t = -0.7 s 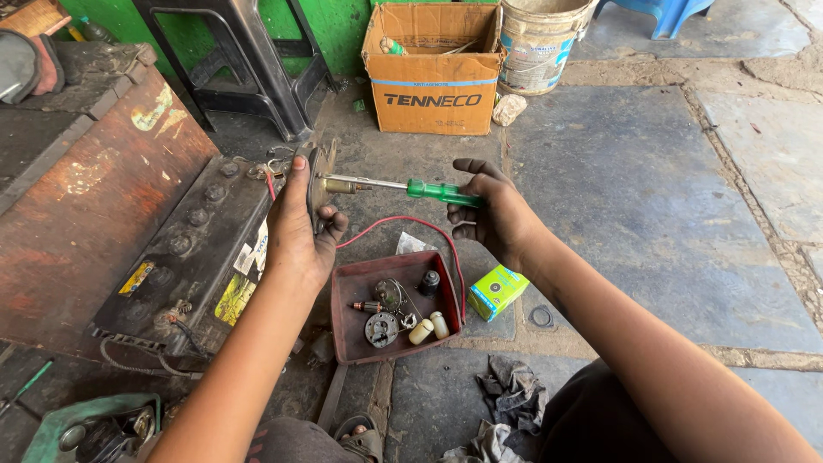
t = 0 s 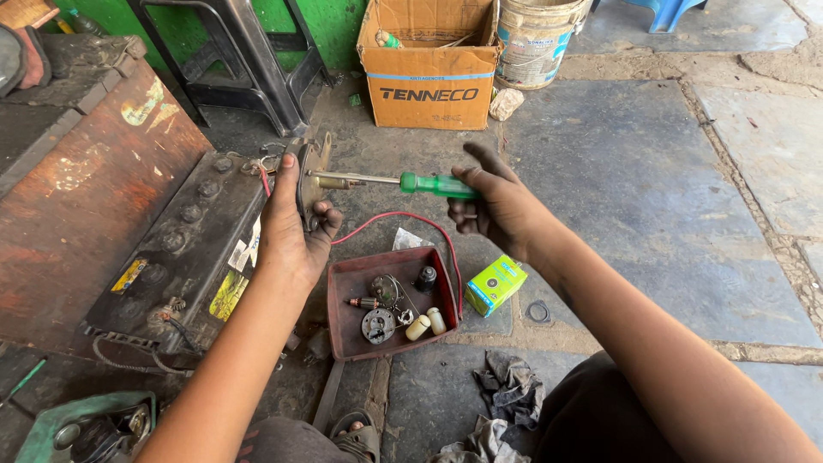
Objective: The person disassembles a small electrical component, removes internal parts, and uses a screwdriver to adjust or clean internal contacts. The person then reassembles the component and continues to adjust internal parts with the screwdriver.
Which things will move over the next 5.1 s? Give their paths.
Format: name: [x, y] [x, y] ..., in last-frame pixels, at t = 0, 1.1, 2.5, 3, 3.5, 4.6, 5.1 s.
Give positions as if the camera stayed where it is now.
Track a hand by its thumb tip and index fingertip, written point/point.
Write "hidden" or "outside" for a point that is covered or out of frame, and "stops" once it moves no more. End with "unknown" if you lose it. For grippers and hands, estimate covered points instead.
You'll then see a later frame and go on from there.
green-handled screwdriver: [404, 183] [403, 189] [393, 215] [397, 214] [404, 210] [417, 218] [431, 190]
round metal electrical component with wires: [310, 183] [308, 180] [307, 185] [312, 184] [314, 184] [327, 186] [329, 182]
left hand: [284, 154]/[309, 169] [282, 153]/[305, 163] [286, 157]/[302, 171] [292, 158]/[304, 171] [293, 159]/[306, 170] [333, 174]/[329, 180] [356, 184]/[330, 170]
right hand: [471, 166]/[459, 161] [457, 159]/[444, 156] [429, 211]/[415, 213] [418, 231]/[411, 215] [409, 231]/[415, 204] [436, 238]/[424, 218] [428, 218]/[441, 207]

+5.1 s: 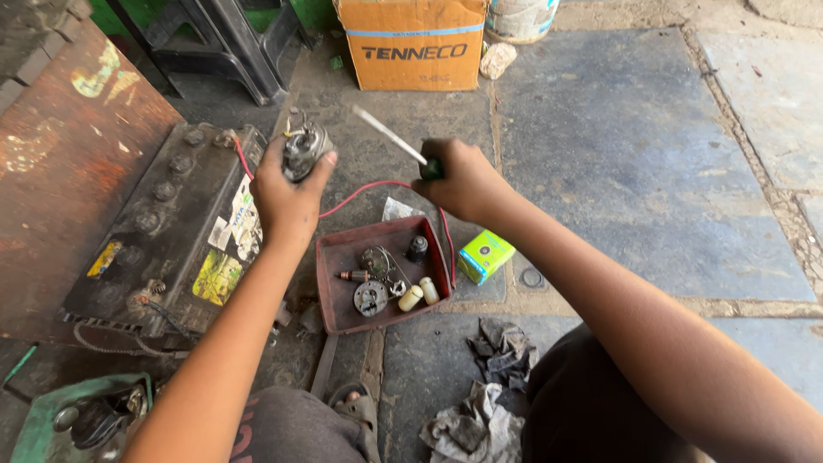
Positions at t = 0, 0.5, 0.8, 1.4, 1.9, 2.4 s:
green-handled screwdriver: [415, 154] [404, 135] [391, 137] [380, 137] [380, 131] [372, 137]
round metal electrical component with wires: [305, 149] [334, 138] [325, 142] [325, 149] stops
left hand: [334, 151]/[305, 137] [358, 142]/[343, 130] [347, 146]/[331, 131] [321, 137]/[324, 139] [306, 129]/[326, 141] [297, 126]/[325, 140]
right hand: [414, 185]/[427, 173] [367, 149]/[368, 151] [361, 156]/[361, 159] [347, 160]/[353, 162] [345, 150]/[347, 156] [338, 143]/[347, 160]

